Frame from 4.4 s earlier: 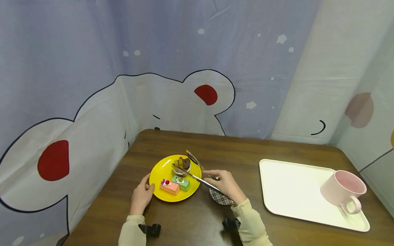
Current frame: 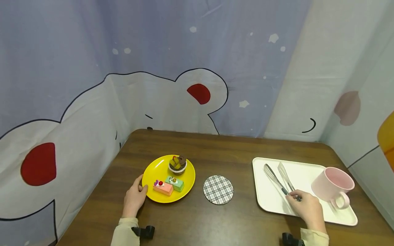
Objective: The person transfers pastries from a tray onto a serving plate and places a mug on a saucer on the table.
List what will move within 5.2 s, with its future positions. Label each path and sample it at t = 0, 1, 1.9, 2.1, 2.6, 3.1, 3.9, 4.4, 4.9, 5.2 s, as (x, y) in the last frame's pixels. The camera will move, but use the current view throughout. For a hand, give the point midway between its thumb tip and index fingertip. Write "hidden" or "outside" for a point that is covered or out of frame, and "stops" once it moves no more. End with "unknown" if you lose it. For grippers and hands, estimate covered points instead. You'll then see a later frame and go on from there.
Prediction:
metal serving tongs: (285, 186) (288, 188) (293, 194) stops
pink mug: (332, 184) (332, 184) (332, 184) (332, 184) (332, 184) (331, 184) (328, 183) (325, 176) (300, 166) (284, 166)
right hand: (284, 194) (290, 196) (338, 191) (348, 194) (341, 194) (336, 194) (327, 194) (325, 189) (303, 180) (289, 178)

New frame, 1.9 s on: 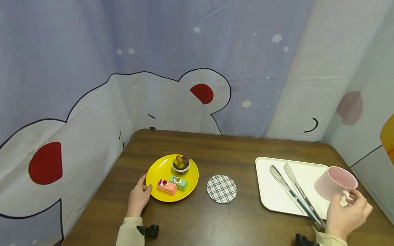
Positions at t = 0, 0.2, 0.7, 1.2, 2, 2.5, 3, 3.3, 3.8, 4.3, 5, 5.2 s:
pink mug: (336, 183) (336, 183) (336, 183) (335, 183) (332, 182) (329, 175) (303, 166) (287, 165) (268, 164) (247, 165) (229, 170) (226, 172)
right hand: (341, 190) (352, 193) (344, 193) (339, 193) (330, 193) (329, 188) (306, 179) (292, 177) (275, 176) (256, 176) (239, 180) (236, 181)

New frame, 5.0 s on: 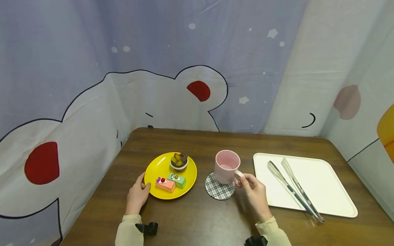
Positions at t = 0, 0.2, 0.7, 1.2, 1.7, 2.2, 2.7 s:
pink mug: (227, 167) (224, 168) (222, 173) stops
right hand: (237, 176) (234, 177) (232, 179) (232, 184) stops

